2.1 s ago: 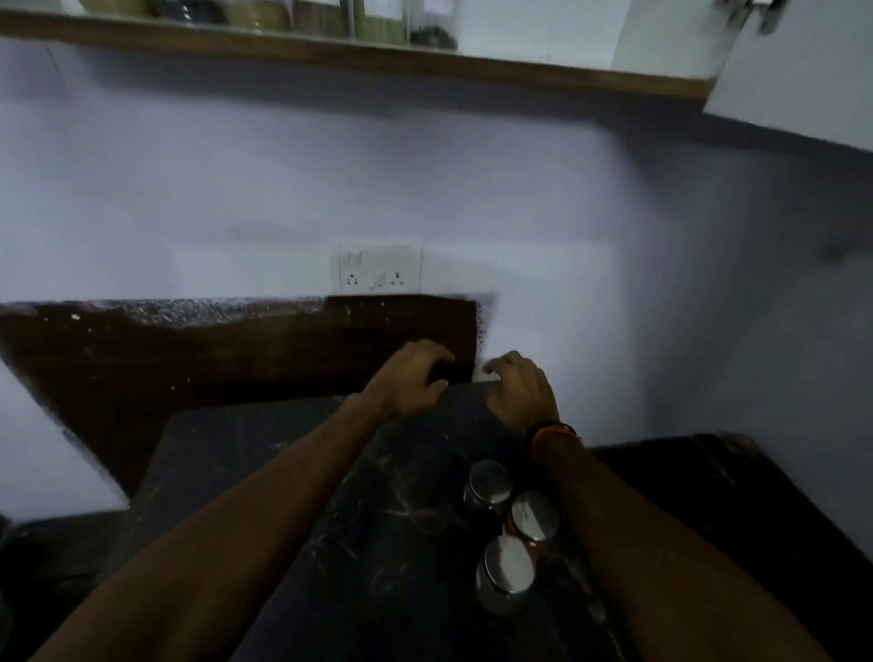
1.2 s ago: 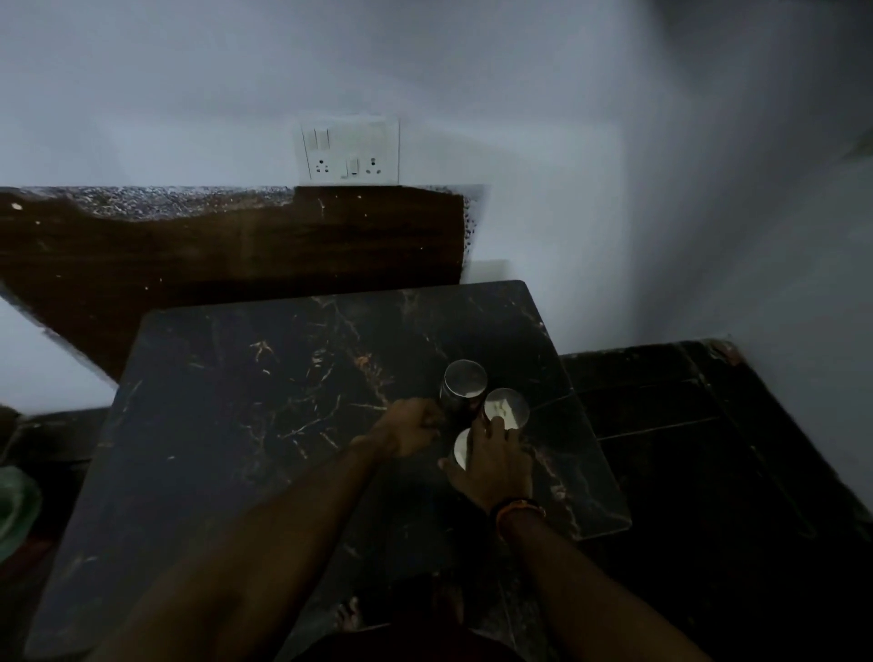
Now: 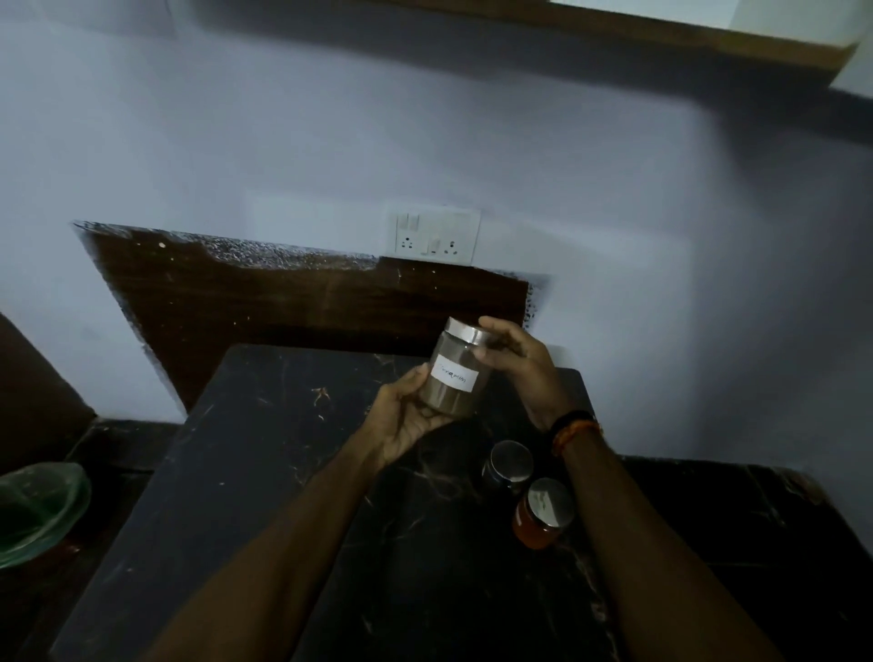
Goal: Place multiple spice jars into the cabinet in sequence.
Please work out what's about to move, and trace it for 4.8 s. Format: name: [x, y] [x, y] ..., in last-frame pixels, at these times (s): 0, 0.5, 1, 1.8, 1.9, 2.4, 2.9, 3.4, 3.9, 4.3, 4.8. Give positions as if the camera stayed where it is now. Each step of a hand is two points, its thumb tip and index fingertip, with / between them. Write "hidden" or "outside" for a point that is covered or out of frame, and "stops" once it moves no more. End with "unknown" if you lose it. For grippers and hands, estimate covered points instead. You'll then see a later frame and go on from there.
cinnamon jar with steel lid: [457, 369] [474, 354] [489, 326] [533, 247] [538, 230] [596, 40] outside outside outside outside outside
left hand: [431, 373]/[446, 365] [446, 342]/[455, 340] [484, 298]/[481, 302] [537, 207]/[528, 214] [543, 186]/[536, 194] outside/[589, 6] outside outside outside outside outside
right hand: [478, 354]/[481, 325] [481, 321]/[477, 308] [504, 283]/[499, 268] [563, 195]/[555, 176] [576, 172]/[562, 154] [667, 32]/[647, 38] outside outside/[658, 38] outside/[657, 31] outside/[656, 29] outside/[656, 29]

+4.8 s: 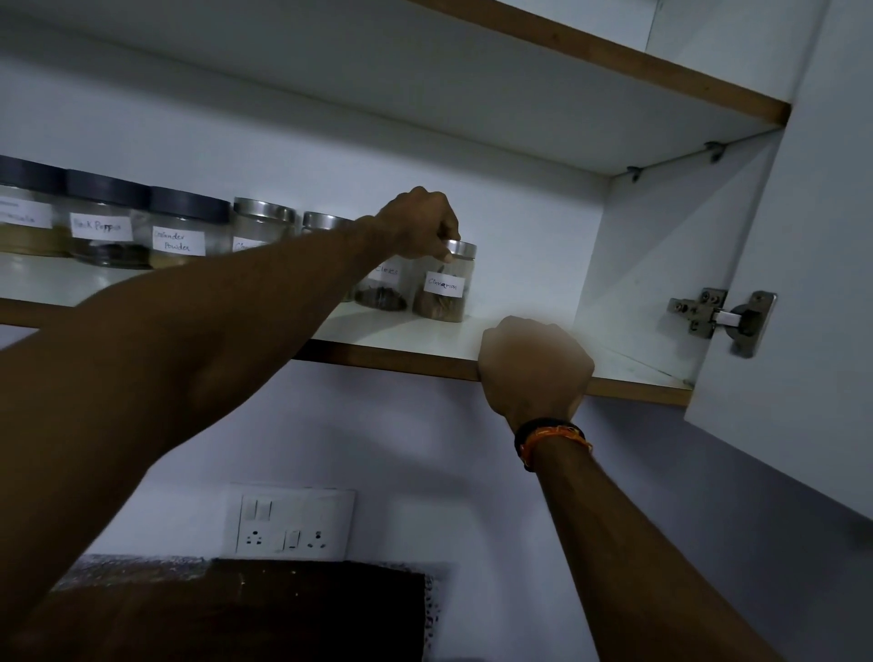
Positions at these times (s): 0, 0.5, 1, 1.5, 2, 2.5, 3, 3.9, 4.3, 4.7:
left hand: [449, 255]/[451, 240] [449, 257]/[449, 243] [448, 271]/[452, 226] [450, 338]/[449, 296] [422, 499]/[431, 471] outside outside outside outside outside
right hand: [505, 328]/[501, 355] [505, 330]/[501, 357] [507, 330]/[502, 360] [508, 347]/[505, 386] [441, 547]/[460, 470] outside outside outside outside outside

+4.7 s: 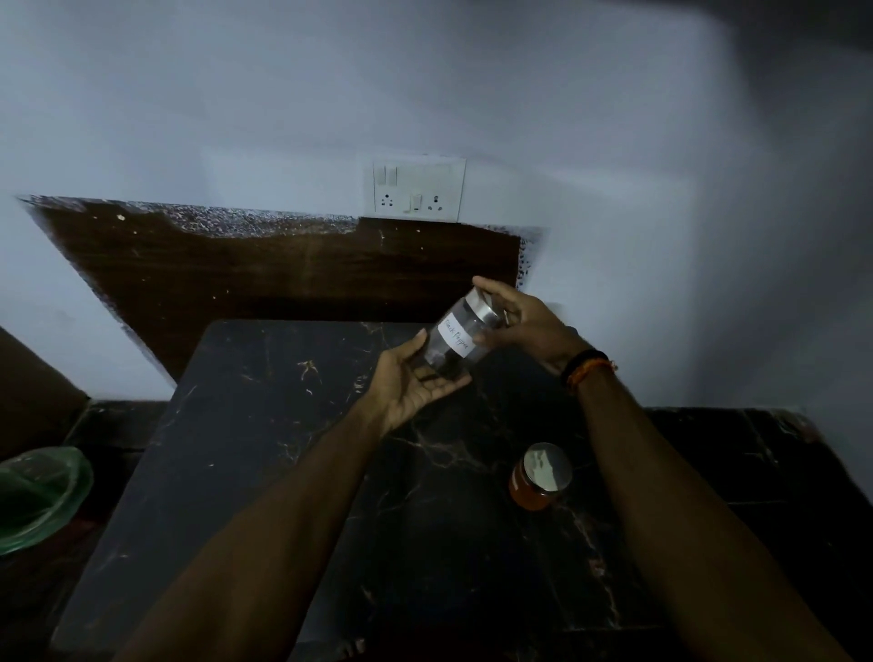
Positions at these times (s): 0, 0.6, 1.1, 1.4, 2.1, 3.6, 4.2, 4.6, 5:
black pepper jar with steel lid: [461, 332] [484, 316] [500, 292] [523, 241] outside outside outside outside outside
left hand: [431, 338]/[444, 340] [461, 297]/[472, 304] [507, 256]/[502, 252] [538, 200]/[531, 195] outside outside outside outside outside
right hand: [474, 339]/[475, 284] [490, 270]/[489, 254] [523, 220]/[510, 210] [580, 153]/[536, 153] outside outside outside outside outside

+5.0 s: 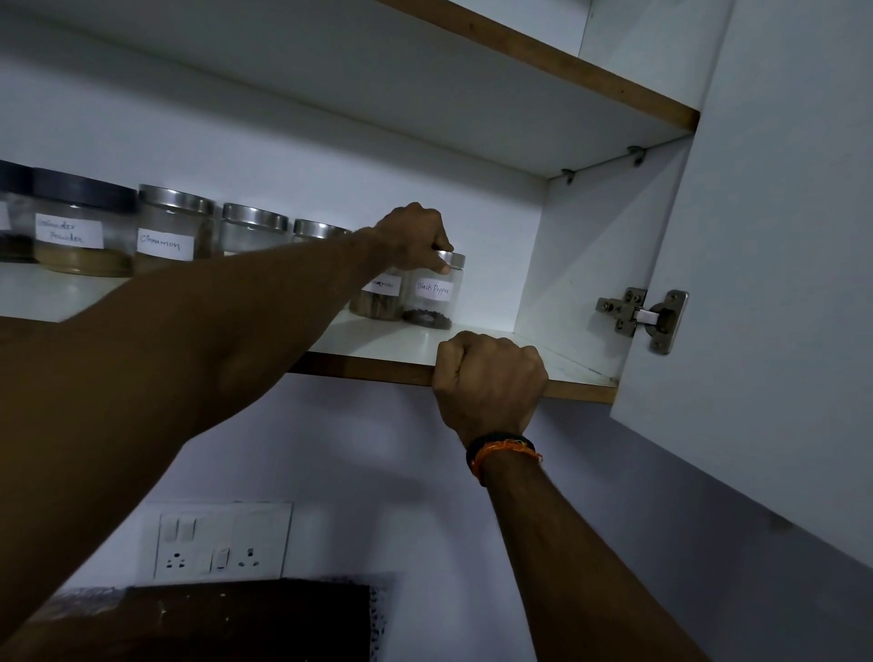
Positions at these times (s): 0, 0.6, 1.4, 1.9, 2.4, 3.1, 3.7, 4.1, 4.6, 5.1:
left hand: [448, 266]/[444, 247] [455, 261]/[452, 233] [423, 377]/[428, 331] outside/[364, 613] outside outside outside outside outside [361, 653]/[378, 605]
right hand: [464, 336]/[460, 372] [463, 340]/[462, 373] [442, 400]/[462, 361] outside outside outside outside outside outside [417, 629]/[415, 558]

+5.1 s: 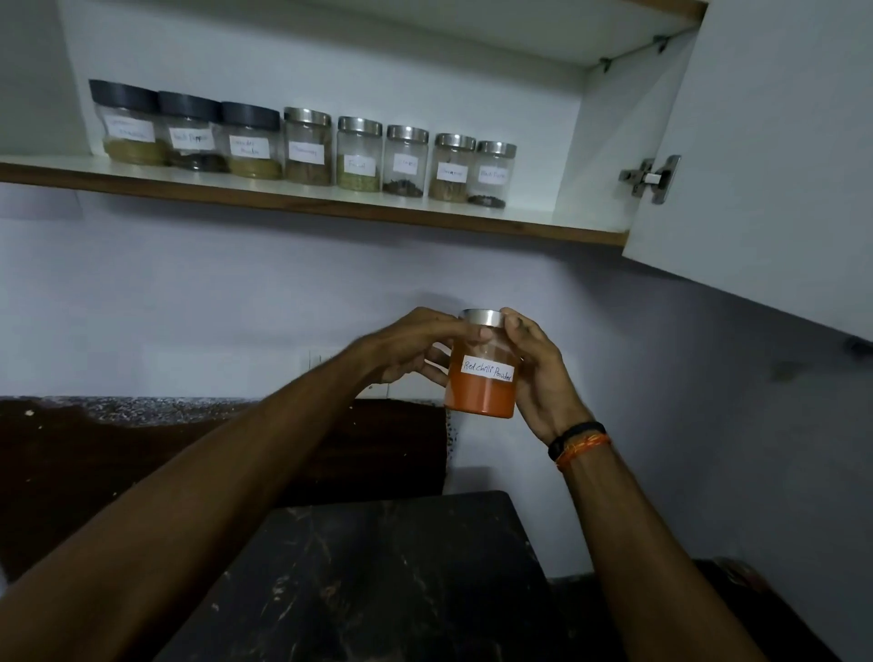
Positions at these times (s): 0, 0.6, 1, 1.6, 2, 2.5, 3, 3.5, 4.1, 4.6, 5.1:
red chili powder jar: [483, 364] [503, 335] [520, 226] [537, 150] [544, 183] [544, 182] stops
left hand: [483, 333]/[482, 336] [508, 299]/[501, 304] [528, 193]/[518, 200] [550, 119]/[534, 126] [560, 160]/[540, 162] [555, 162]/[549, 152] [550, 162]/[544, 152] [549, 163]/[541, 154] [545, 158]/[545, 125] [515, 190]/[514, 148] [404, 185]/[408, 145]
right hand: [508, 324]/[500, 315] [533, 288]/[514, 286] [556, 243]/[546, 242] [570, 214]/[572, 212] [574, 211]/[567, 225] [573, 211]/[561, 225] [570, 211]/[559, 222] [570, 211]/[560, 222] [571, 212]/[560, 224] [570, 214]/[565, 235] [498, 207]/[505, 225]

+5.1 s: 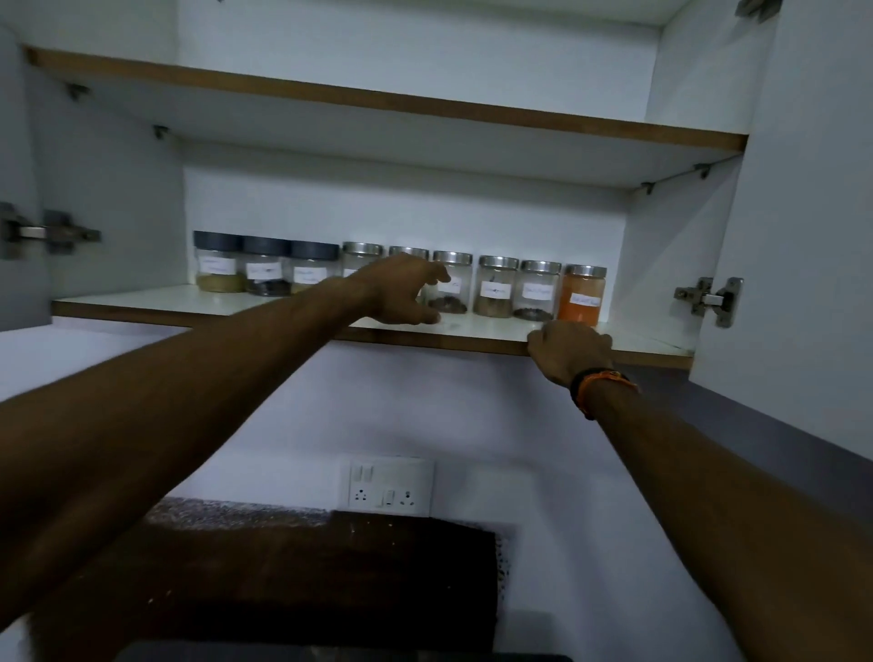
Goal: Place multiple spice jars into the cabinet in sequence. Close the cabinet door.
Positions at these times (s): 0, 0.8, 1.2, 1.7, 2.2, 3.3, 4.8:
wooden cabinet door with white inside: [18, 184] [18, 184] [18, 184] outside outside outside [230, 95]
left hand: [438, 314]/[443, 276] outside outside unknown
right hand: [537, 330]/[546, 347] [142, 224]/[131, 177] outside unknown

